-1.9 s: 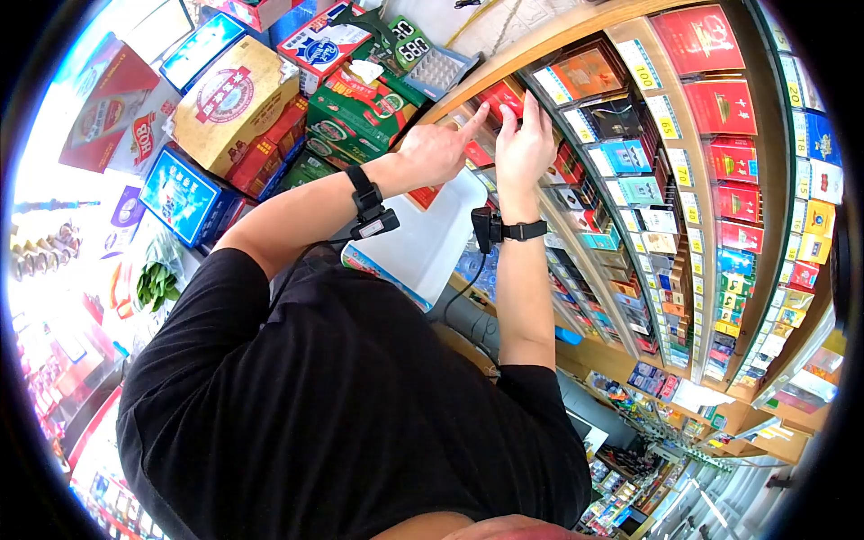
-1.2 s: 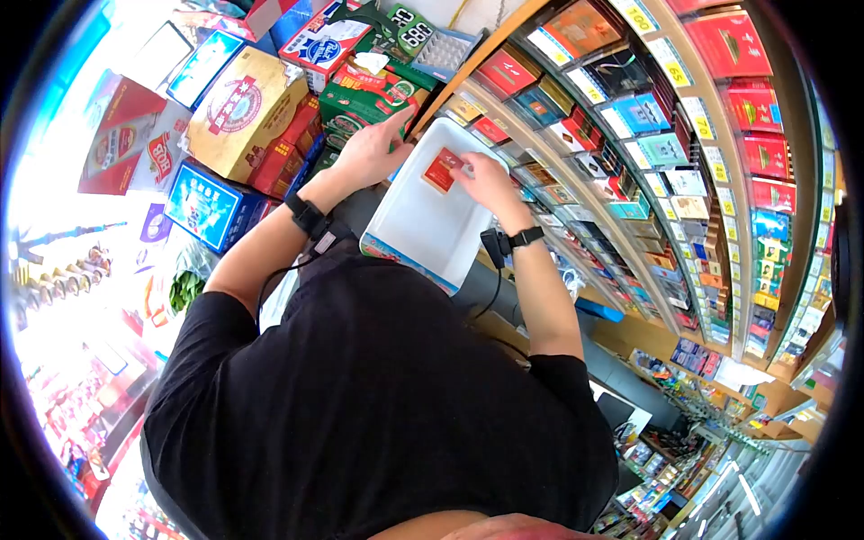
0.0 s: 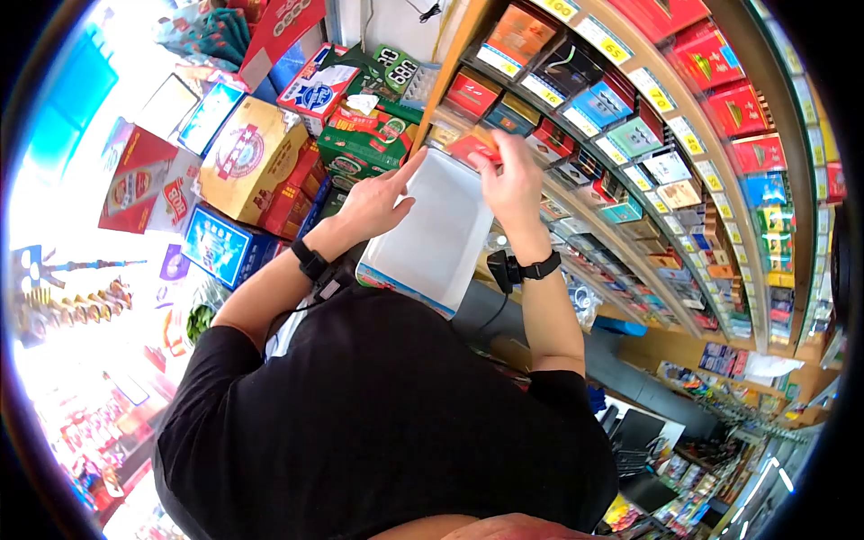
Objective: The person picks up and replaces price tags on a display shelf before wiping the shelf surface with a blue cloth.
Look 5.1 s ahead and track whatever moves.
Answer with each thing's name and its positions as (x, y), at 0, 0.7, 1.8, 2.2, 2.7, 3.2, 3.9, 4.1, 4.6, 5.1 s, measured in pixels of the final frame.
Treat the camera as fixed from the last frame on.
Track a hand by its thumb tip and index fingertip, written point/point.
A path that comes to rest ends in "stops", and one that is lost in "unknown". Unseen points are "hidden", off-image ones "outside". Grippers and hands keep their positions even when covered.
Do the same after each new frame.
red cigarette pack: (474, 147) (453, 92) (446, 88) (451, 87) (450, 82) (457, 80) hidden hidden hidden hidden
left hand: (411, 197)/(425, 141) (435, 161)/(461, 105) (443, 155)/(465, 101) (440, 156)/(465, 101) (440, 156)/(466, 103) (443, 156)/(464, 101) (408, 175)/(413, 142) (395, 186)/(392, 161) (386, 222)/(395, 207) (381, 227)/(401, 193)
right hand: (479, 145)/(496, 126) (468, 102)/(481, 80) (470, 96)/(474, 70) (477, 99)/(478, 72) (475, 95)/(480, 69) (475, 93)/(483, 69) (472, 106)/(492, 76) (466, 121)/(470, 90) (505, 231)/(506, 229) (489, 251)/(482, 257)

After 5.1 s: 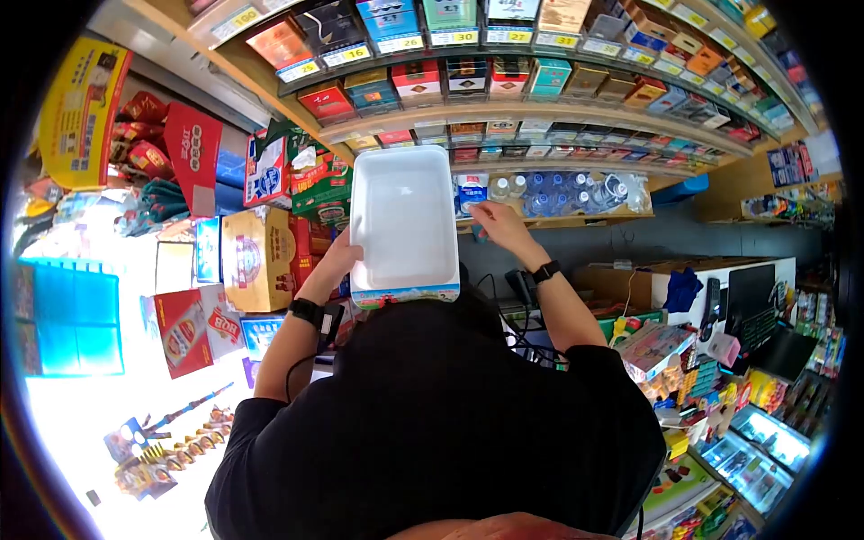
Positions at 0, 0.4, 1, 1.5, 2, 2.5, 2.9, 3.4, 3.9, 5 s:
white plastic tray: (404, 223) (404, 232) (409, 266) (403, 247) (402, 245) (394, 250) (384, 255) (383, 254) (388, 255) (375, 276)
blue cloth: (682, 289) (682, 289) (682, 289) (682, 289) (678, 287) (646, 233) (493, 215) (540, 161) (527, 162) (379, 175)
left hand: (361, 250)/(364, 211) (359, 258)/(366, 214) (362, 284)/(375, 253) (359, 273)/(367, 239) (364, 280)/(362, 242) (353, 282)/(362, 251) (341, 284)/(349, 253) (344, 283)/(350, 255) (351, 286)/(354, 260) (340, 310)/(338, 281)
right hand: (469, 205)/(473, 213) (512, 244)/(512, 246) (601, 277)/(599, 277) (684, 269)/(696, 276) (681, 278)/(695, 282) (674, 221)/(675, 217) (530, 184)/(521, 180) (553, 141)/(567, 135) (557, 141)/(573, 151) (390, 169)/(392, 150)

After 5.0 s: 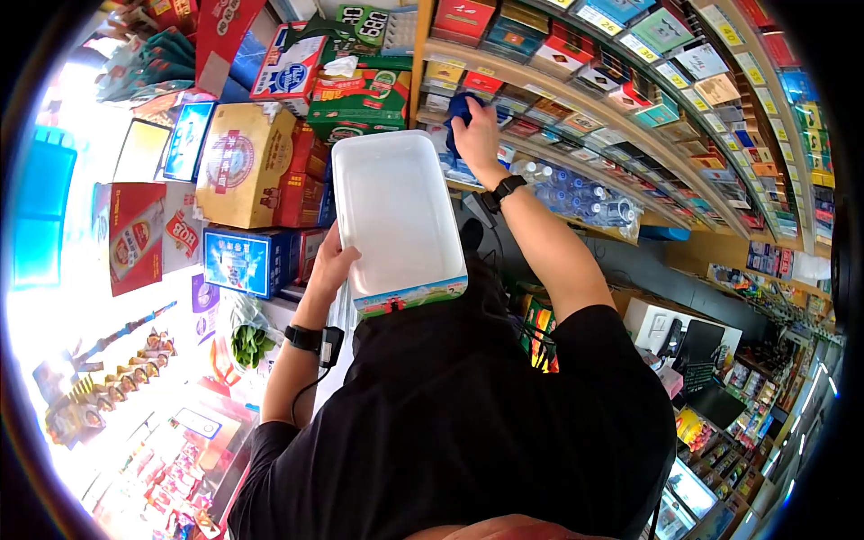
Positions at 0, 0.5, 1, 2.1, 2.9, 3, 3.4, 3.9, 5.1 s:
white plastic tray: (398, 220) (388, 228) (467, 213) (481, 197) (471, 196) (471, 195) (473, 194) (481, 197) (448, 212)
blue cloth: (460, 116) (438, 97) (602, 154) (707, 220) (724, 235) (724, 237) (767, 250) (752, 237) (652, 155)
left hand: (355, 249)/(357, 214) (347, 258)/(351, 225) (424, 224)/(435, 195) (461, 214)/(447, 181) (458, 221)/(438, 186) (454, 220)/(438, 184) (457, 218)/(445, 185) (459, 217)/(448, 187) (403, 237)/(407, 205)
right hand: (456, 113)/(465, 95) (435, 107)/(436, 97) (571, 159)/(581, 144) (676, 211)/(681, 201) (707, 230)/(711, 227) (710, 231)/(712, 230) (751, 244)/(754, 240) (737, 229)/(741, 228) (631, 133)/(646, 124)

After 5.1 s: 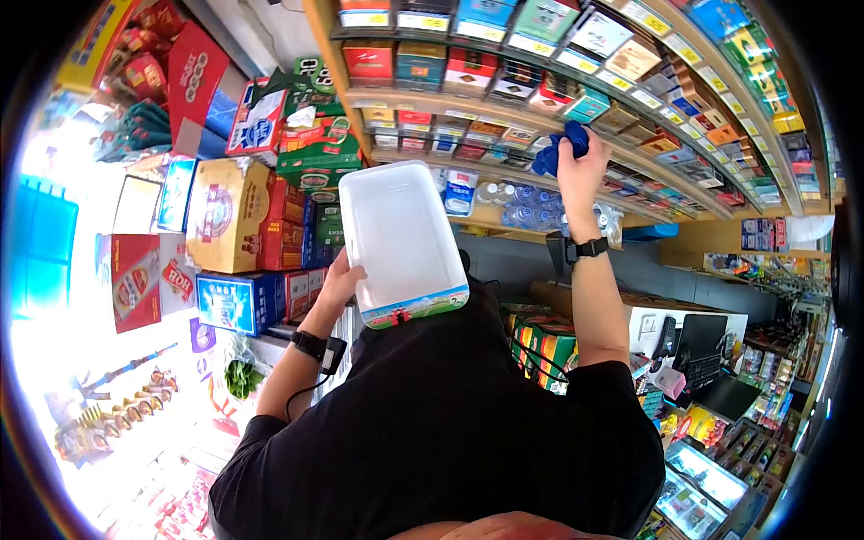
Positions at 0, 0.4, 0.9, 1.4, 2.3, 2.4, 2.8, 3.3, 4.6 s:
white plastic tray: (402, 243) (370, 254) (340, 265) (332, 283) (371, 259) (370, 259) (381, 258) (418, 248) (428, 235)
blue cloth: (559, 150) (436, 125) (357, 145) (384, 158) (436, 163) (424, 162) (450, 166) (528, 181) (653, 228)
left hand: (361, 270)/(365, 241) (335, 286)/(337, 255) (310, 302)/(311, 269) (301, 319)/(299, 289) (332, 285)/(334, 256) (331, 285)/(333, 257) (344, 283)/(343, 254) (383, 266)/(382, 237) (405, 251)/(391, 221)
right hand: (565, 134)/(581, 121) (432, 114)/(450, 90) (362, 149)/(359, 123) (385, 166)/(382, 151) (440, 178)/(437, 159) (428, 174)/(427, 156) (455, 174)/(452, 162) (533, 191)/(529, 174) (665, 224)/(668, 227)

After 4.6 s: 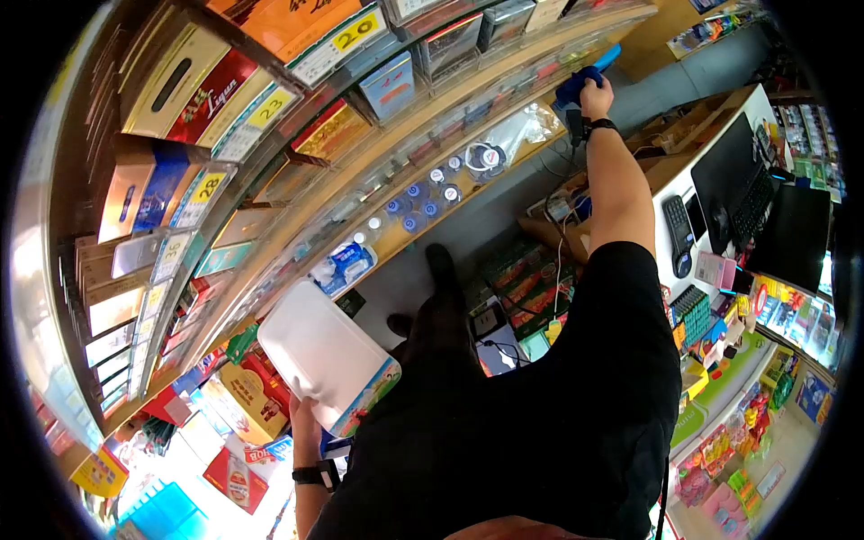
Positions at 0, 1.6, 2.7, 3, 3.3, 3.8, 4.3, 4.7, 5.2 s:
white plastic tray: (328, 356) hidden (299, 412) (294, 411) (296, 410) (285, 412) (288, 408) (288, 406) (285, 399)
blue cloth: (576, 88) hidden (362, 369) (368, 351) (371, 330) (304, 360) (308, 363) (287, 371) hidden

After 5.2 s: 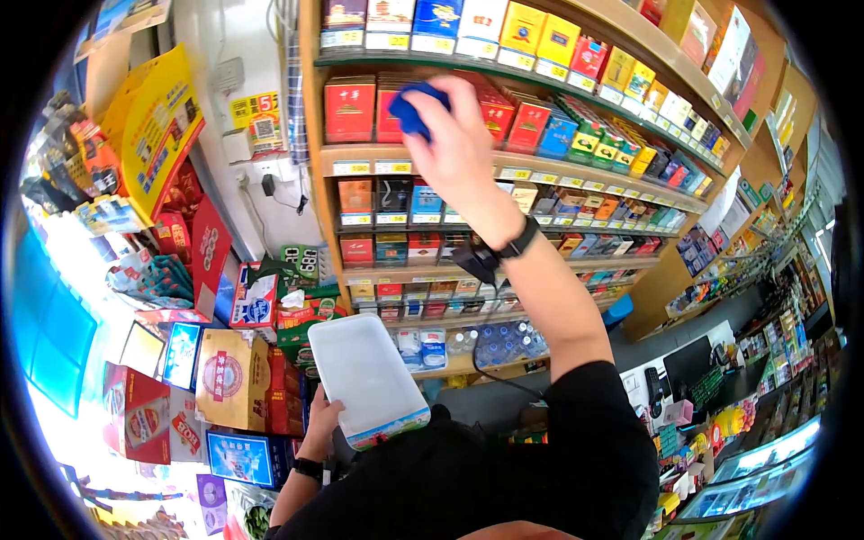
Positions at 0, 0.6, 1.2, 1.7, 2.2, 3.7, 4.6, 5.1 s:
white plastic tray: (367, 379) (342, 364) (352, 376) (353, 379) (349, 381) (356, 382) (366, 383) (359, 385)
blue cloth: (413, 109) (426, 94) (478, 109) (401, 91) (456, 106) (559, 132) (363, 140) (393, 146)
left hand: (341, 402)/(335, 376) (317, 404)/(313, 370) (323, 413)/(320, 380) (324, 415)/(320, 382) (322, 415)/(318, 383) (329, 415)/(324, 385) (337, 413)/(336, 385) (332, 418)/(328, 389)
right hand: (412, 131)/(414, 99) (422, 110)/(429, 87) (471, 109)/(478, 85) (401, 106)/(406, 84) (454, 117)/(460, 92) (559, 126)/(568, 106) (373, 150)/(377, 139) (394, 161)/(401, 145)

